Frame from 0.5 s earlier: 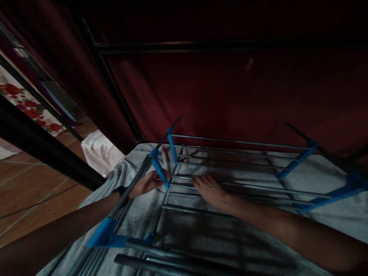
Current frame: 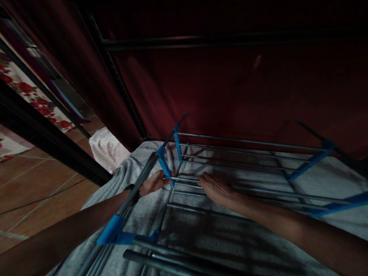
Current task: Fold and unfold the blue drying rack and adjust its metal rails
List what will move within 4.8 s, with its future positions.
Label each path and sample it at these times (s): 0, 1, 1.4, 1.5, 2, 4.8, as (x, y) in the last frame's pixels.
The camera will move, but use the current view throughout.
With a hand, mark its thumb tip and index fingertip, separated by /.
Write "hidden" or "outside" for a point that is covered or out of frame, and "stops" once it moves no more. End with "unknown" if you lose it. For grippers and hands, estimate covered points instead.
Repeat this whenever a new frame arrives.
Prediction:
right hand: (201, 186)/(198, 183) (199, 198)/(193, 196) (207, 192)/(201, 191) (205, 192)/(201, 193) (204, 193)/(201, 194) (207, 186)/(199, 182)

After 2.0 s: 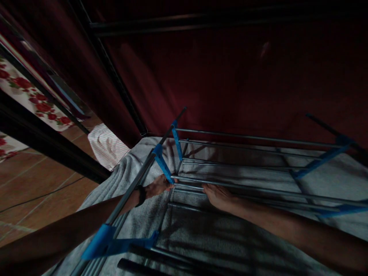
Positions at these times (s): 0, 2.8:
right hand: (205, 191)/(202, 192) (208, 185)/(200, 180)

